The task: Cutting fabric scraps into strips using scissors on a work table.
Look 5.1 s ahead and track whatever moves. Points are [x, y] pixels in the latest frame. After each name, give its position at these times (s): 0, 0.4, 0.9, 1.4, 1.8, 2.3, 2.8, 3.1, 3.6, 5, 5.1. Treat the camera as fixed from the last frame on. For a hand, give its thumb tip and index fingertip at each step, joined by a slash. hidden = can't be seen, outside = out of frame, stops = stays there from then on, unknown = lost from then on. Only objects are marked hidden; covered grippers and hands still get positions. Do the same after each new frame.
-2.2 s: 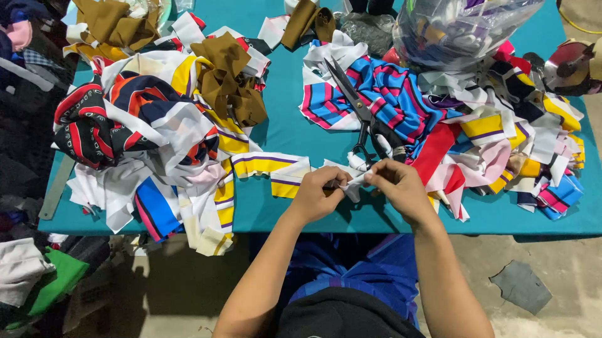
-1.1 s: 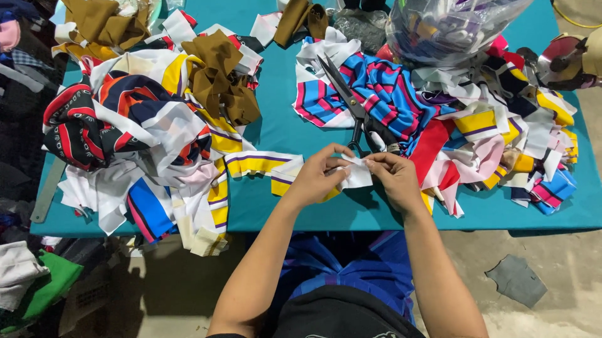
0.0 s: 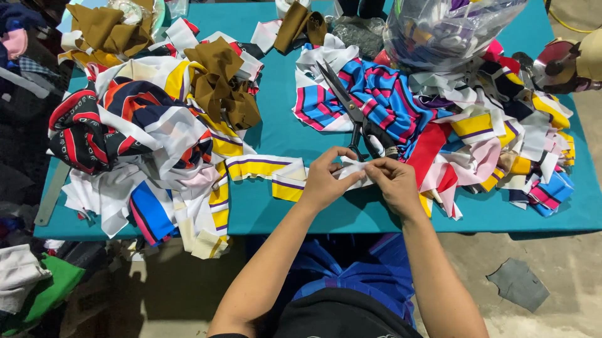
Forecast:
yellow and white fabric strip with purple line: [288, 177] [324, 175] [359, 174] [365, 165] [369, 165] [377, 166] [341, 167] [308, 169] [308, 169] [310, 172] [300, 173]
left hand: [360, 172]/[356, 159] [331, 174]/[323, 153] [264, 184]/[263, 193] [268, 165]/[262, 167] [276, 164]/[271, 166] [277, 169]/[280, 156] [274, 158]/[275, 153] [276, 158]/[278, 169] [281, 167]/[277, 161] [282, 164]/[279, 148] [278, 163]/[267, 137]
right hand: [366, 165]/[363, 165] [400, 158]/[397, 157] [476, 147]/[478, 142] [480, 153]/[479, 148] [482, 152]/[485, 146] [493, 148]/[497, 142] [387, 135]/[388, 124] [302, 156]/[302, 148] [313, 163]/[306, 147] [330, 159]/[330, 163] [312, 161]/[311, 166]

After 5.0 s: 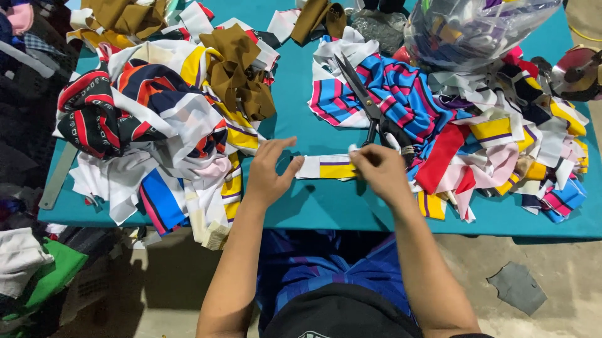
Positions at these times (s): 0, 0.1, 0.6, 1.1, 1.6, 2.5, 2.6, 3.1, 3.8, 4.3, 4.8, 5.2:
yellow and white fabric strip with purple line: [329, 167] [319, 168] [316, 166] [319, 167] [315, 164] [372, 168] [369, 167] [343, 168] [349, 182] [355, 179] [349, 182] [368, 174]
left hand: [302, 157]/[299, 141] [299, 156]/[288, 129] [287, 147]/[281, 164] [294, 164]/[300, 158] [347, 169]/[331, 166] [370, 169]/[367, 169] [367, 169]/[367, 167] [320, 174]/[321, 168] [324, 184]/[333, 181] [336, 178]/[338, 167] [331, 181]/[328, 163] [370, 179]/[365, 160]
right hand: [351, 155]/[350, 158] [332, 156]/[330, 160] [335, 162]/[335, 158] [341, 167]/[342, 166] [372, 157]/[364, 168] [401, 161]/[366, 155] [389, 158]/[363, 155] [353, 174]/[355, 170] [360, 183]/[357, 178] [370, 180]/[370, 172] [369, 177]/[371, 170] [373, 164]/[368, 169]

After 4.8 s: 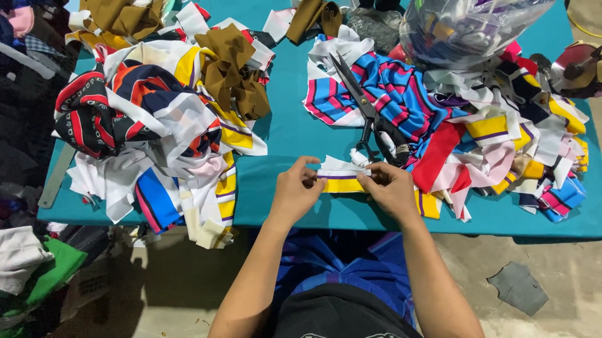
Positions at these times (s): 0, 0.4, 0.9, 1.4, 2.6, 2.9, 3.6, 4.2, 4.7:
yellow and white fabric strip with purple line: [341, 181] [360, 173] [361, 177] [344, 165] [356, 179] [355, 180] [363, 168] outside outside
left hand: [323, 181]/[320, 163] [361, 178]/[357, 159] [359, 176]/[353, 169] [350, 171]/[346, 160] [354, 184]/[351, 175] [357, 180]/[352, 172] [356, 180]/[353, 162] [353, 173]/[355, 166] [348, 170]/[354, 167]
right hand: [361, 177]/[364, 169] [365, 164]/[361, 169] [374, 160]/[366, 167] [364, 169]/[362, 160] [364, 185]/[358, 171] [366, 182]/[359, 170] [368, 175]/[371, 160] [533, 3]/outside [511, 20]/[516, 15]

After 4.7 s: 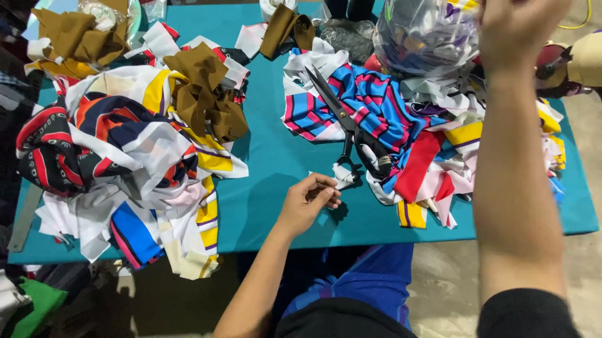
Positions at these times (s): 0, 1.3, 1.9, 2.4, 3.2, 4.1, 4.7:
red and pale pink fabric strip: [419, 164] [419, 164] [393, 154] [396, 166] [273, 161] [327, 175] [396, 165]
yellow fabric scrap with purple and white edges: [463, 134] [474, 140] [436, 141] [334, 165] [480, 181] stops
left hand: [332, 190]/[337, 186] [452, 149]/[462, 142] [353, 116]/[363, 115] [286, 157]/[286, 158] [261, 160]/[270, 159] [285, 160]/[288, 148] [428, 213]/[425, 168]
right hand: [480, 33]/[485, 29] [468, 162]/[500, 147] [445, 173]/[476, 145] [461, 176]/[454, 162] [317, 178]/[317, 154] [415, 162]/[431, 144] [423, 156]/[418, 146]

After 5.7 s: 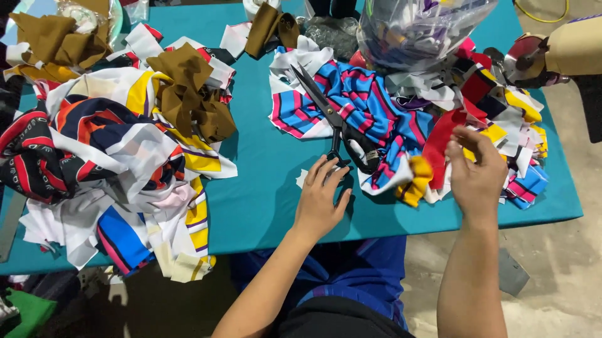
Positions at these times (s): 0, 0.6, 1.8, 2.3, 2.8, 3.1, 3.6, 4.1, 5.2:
large black scissors: [334, 119] [334, 119] [332, 125] [334, 136] [343, 195] [393, 192] [514, 162] [478, 124] [485, 113]
blue fabric with pink stripes: [360, 105] [360, 105] [360, 105] [360, 105] [360, 105] [360, 105] [362, 125] [337, 139] [328, 132]
red and pale pink fabric strip: [442, 146] [467, 134] stops
left hand: [349, 189]/[348, 169] [340, 181]/[340, 173] [321, 172]/[319, 161] [314, 165]/[319, 159] [338, 172]/[346, 174] [408, 191]/[402, 185] [345, 195]/[357, 180] [262, 192]/[264, 193] [276, 185]/[271, 191]
right hand: [452, 144]/[454, 130] [495, 128]/[495, 113] [347, 156]/[364, 133] [345, 162]/[343, 151] [331, 248]/[351, 200] [360, 247]/[371, 214] [473, 183]/[480, 169] [474, 132]/[475, 130] [489, 136]/[483, 149]

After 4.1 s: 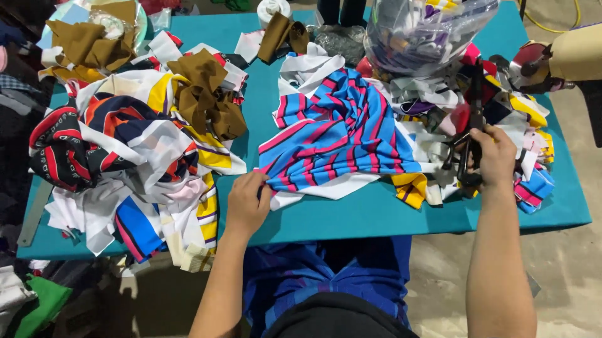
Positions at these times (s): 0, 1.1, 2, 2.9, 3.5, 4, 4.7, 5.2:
large black scissors: [475, 122] [485, 114] [477, 121] stops
blue fabric with pink stripes: [339, 136] [328, 128] [329, 115] [332, 138] [330, 134] [321, 145] [327, 150] [326, 144]
left hand: [266, 185]/[269, 186] [279, 178]/[275, 185] [279, 170]/[284, 151] [313, 155]/[310, 144] [314, 161]/[308, 160] [305, 154]/[304, 148] [311, 113]/[320, 96] [293, 105]/[284, 86]
right hand: [473, 131]/[474, 130] [490, 136]/[483, 149] [533, 166]/[518, 165] [362, 141]/[348, 140] [355, 131]/[352, 121] [356, 139]/[350, 132] [344, 119]/[339, 87] [341, 100]/[347, 71]

